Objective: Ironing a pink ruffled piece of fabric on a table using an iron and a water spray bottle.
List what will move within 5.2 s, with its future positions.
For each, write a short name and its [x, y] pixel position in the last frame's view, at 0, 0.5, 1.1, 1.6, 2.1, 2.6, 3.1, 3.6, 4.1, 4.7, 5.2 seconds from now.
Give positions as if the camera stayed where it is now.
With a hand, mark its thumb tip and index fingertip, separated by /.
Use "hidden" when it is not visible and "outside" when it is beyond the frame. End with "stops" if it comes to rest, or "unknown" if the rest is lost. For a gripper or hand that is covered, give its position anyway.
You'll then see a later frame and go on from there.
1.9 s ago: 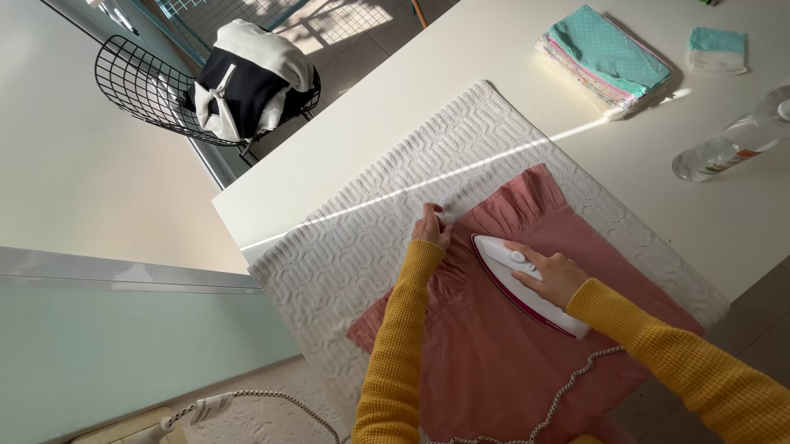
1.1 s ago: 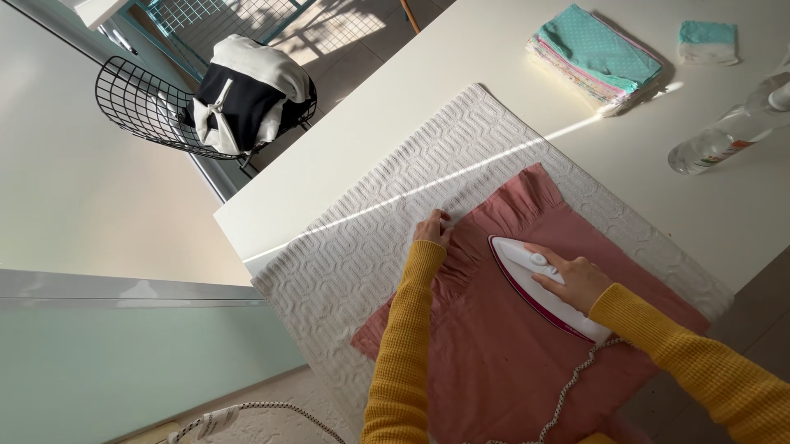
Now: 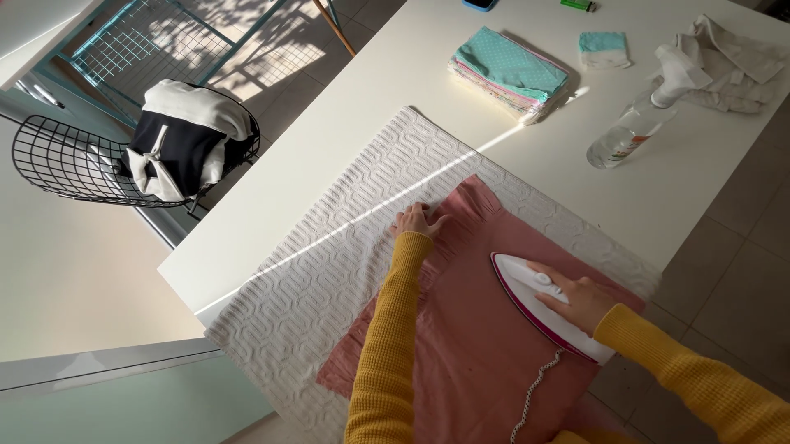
white and magenta iron: [548, 305] [565, 352] [557, 260] [526, 270] [539, 253] [589, 272] [520, 242] [560, 273] [567, 327] [553, 369] outside
pink ruffled fabric: [479, 335] [478, 346] [476, 335] [476, 332] [477, 328] [472, 335] [479, 319] [496, 342] [512, 357] [513, 368] [513, 368]
left hand: [450, 218]/[426, 213] [477, 196]/[460, 195] [469, 183]/[457, 176] [467, 185]/[456, 179] [466, 180]/[457, 178] [463, 180]/[454, 178] [449, 180]/[444, 181] [402, 321]/[380, 312] [392, 363]/[365, 350] outside outside
right hand: [537, 297]/[531, 259] [564, 348]/[555, 308] [547, 256]/[545, 223] [514, 254]/[512, 219] [530, 251]/[529, 221] [574, 260]/[576, 225] [508, 232]/[508, 201] [547, 260]/[546, 228] [552, 314]/[546, 277] [542, 362]/[527, 323] outside

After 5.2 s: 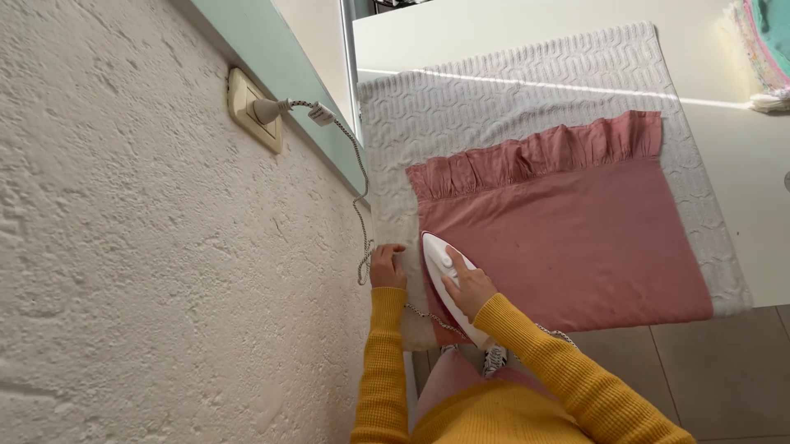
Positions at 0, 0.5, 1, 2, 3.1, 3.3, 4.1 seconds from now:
white and magenta iron: [452, 284] [481, 288] [449, 283] [469, 266] [482, 245] [482, 221] [494, 224]
pink ruffled fabric: [555, 234] [559, 235] [554, 230] [551, 227] [540, 213] stops
left hand: [396, 256]/[401, 249] [439, 194]/[420, 186] [419, 181]/[410, 179] [423, 176]/[412, 158] [449, 147]/[441, 147] [460, 148]/[446, 143] [485, 136]/[478, 136]
right hand: [449, 278]/[455, 246] [477, 276]/[485, 243] [440, 273]/[449, 241] [461, 254]/[473, 228] [476, 233]/[490, 207] [479, 215]/[494, 194] [491, 218]/[505, 196]

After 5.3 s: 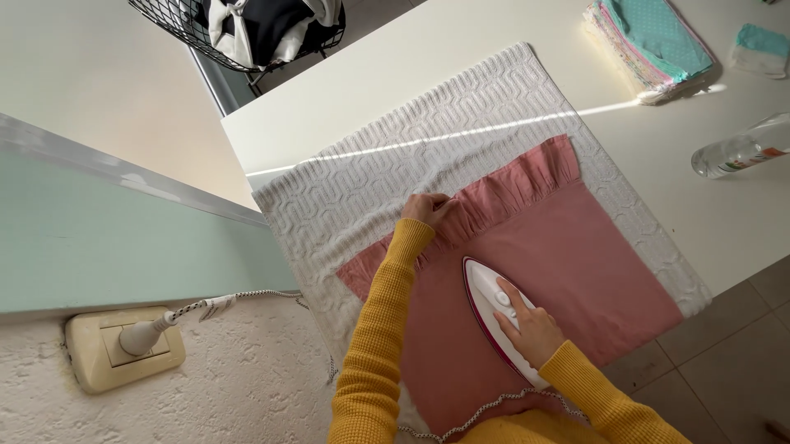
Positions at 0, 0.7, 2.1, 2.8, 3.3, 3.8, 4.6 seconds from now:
white and magenta iron: [504, 319] [509, 304] [482, 248] [480, 238] [472, 231] [477, 231] [490, 249]
pink ruffled fabric: [510, 290] [507, 290] [506, 289] [506, 277] [504, 276] [509, 276] [502, 274]
left hand: [455, 202]/[451, 201] [458, 187]/[436, 214] [437, 203]/[424, 203] [433, 200]/[425, 190] [423, 201]/[413, 196] [429, 199]/[418, 192] [445, 177]/[441, 181]
right hand: [497, 313]/[501, 276] [503, 302]/[507, 263] [474, 235]/[479, 204] [471, 227]/[473, 195] [464, 217]/[464, 187] [466, 218]/[469, 187] [481, 240]/[490, 209]

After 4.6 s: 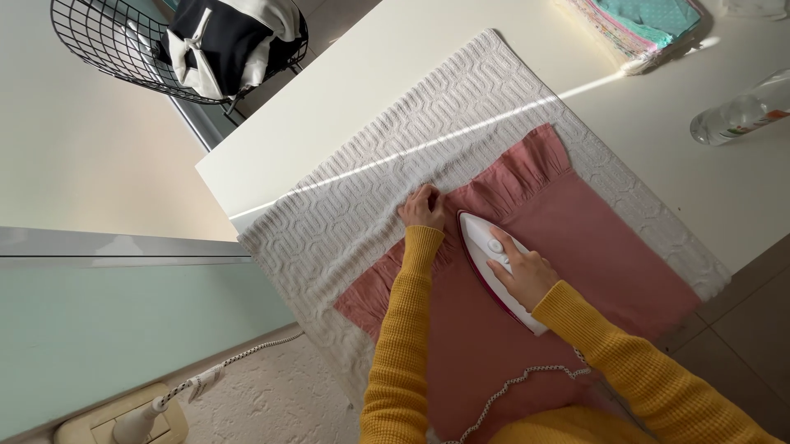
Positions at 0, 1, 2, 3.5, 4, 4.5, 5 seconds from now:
white and magenta iron: [500, 269] [510, 267] [527, 276] [497, 339] [516, 350] [439, 410] [407, 367]
pink ruffled fabric: [516, 294] [511, 296] [500, 289] [522, 297] [509, 310] [525, 325] [530, 326]
left hand: [442, 194]/[438, 198] [454, 181]/[447, 183] [462, 171]/[454, 169] [375, 232]/[353, 219] [361, 310]/[322, 303] [351, 314]/[345, 311] [353, 315]/[347, 312]
right hand: [489, 262]/[494, 225] [503, 263]/[508, 225] [516, 268]/[520, 230] [488, 349]/[483, 305] [507, 340]/[501, 298] [425, 406]/[414, 365] [391, 364]/[385, 325]

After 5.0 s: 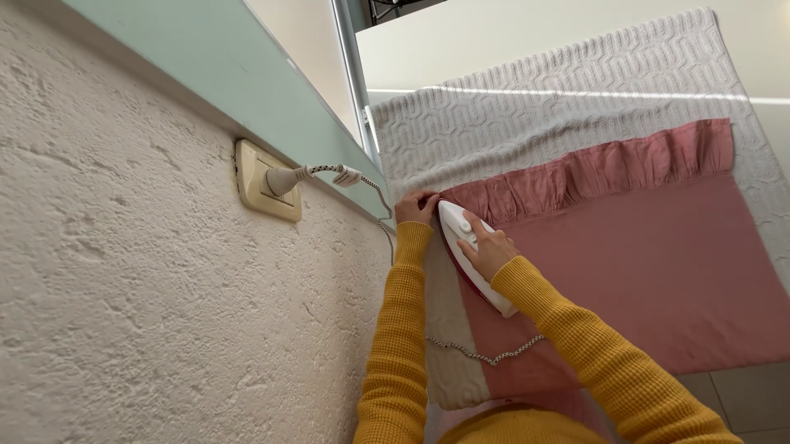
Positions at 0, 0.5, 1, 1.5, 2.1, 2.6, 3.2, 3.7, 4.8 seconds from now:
white and magenta iron: [473, 253] [472, 248] [457, 234] [471, 254] [496, 269] [493, 263] [511, 273] [500, 250] [503, 231]
pink ruffled fabric: [611, 257] [603, 257] [603, 257] [603, 257] [601, 248] [602, 251] [611, 246] [611, 245] [614, 232]
left hand: [438, 195]/[433, 191] [413, 206]/[413, 198] [404, 206]/[410, 203] [404, 201]/[409, 201] [471, 195]/[452, 185] [466, 185]/[456, 183] [461, 185]/[451, 183] [456, 182]/[448, 181] [474, 170]/[471, 168]
right hand: [460, 243]/[468, 211] [457, 238]/[463, 206] [443, 222]/[450, 193] [459, 242]/[461, 209] [484, 262]/[492, 226] [483, 255]/[492, 220] [499, 264]/[510, 229] [492, 243]/[504, 210] [497, 226]/[509, 194]

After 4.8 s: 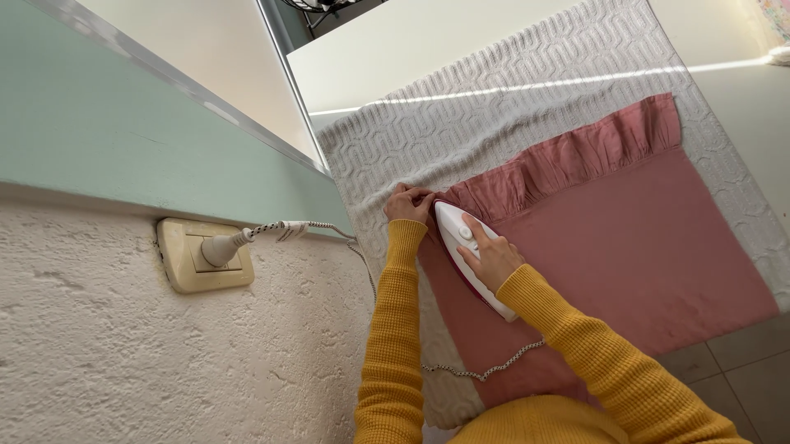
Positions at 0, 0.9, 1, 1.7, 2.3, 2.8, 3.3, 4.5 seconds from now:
white and magenta iron: [472, 257] [495, 257] [502, 258] [501, 249] [519, 249] [531, 273] [564, 295] [549, 268]
left hand: [433, 195]/[429, 192] [455, 188]/[446, 188] [456, 186]/[448, 188] [451, 187]/[443, 189] [476, 184]/[465, 181] [475, 177]/[465, 178] [479, 180]/[466, 172] [498, 165]/[493, 166]
right hand: [464, 253]/[471, 217] [484, 248]/[491, 212] [491, 248]/[500, 212] [492, 240]/[500, 205] [510, 239]/[519, 203] [522, 263]/[528, 225] [556, 286]/[564, 247] [542, 262]/[548, 227]

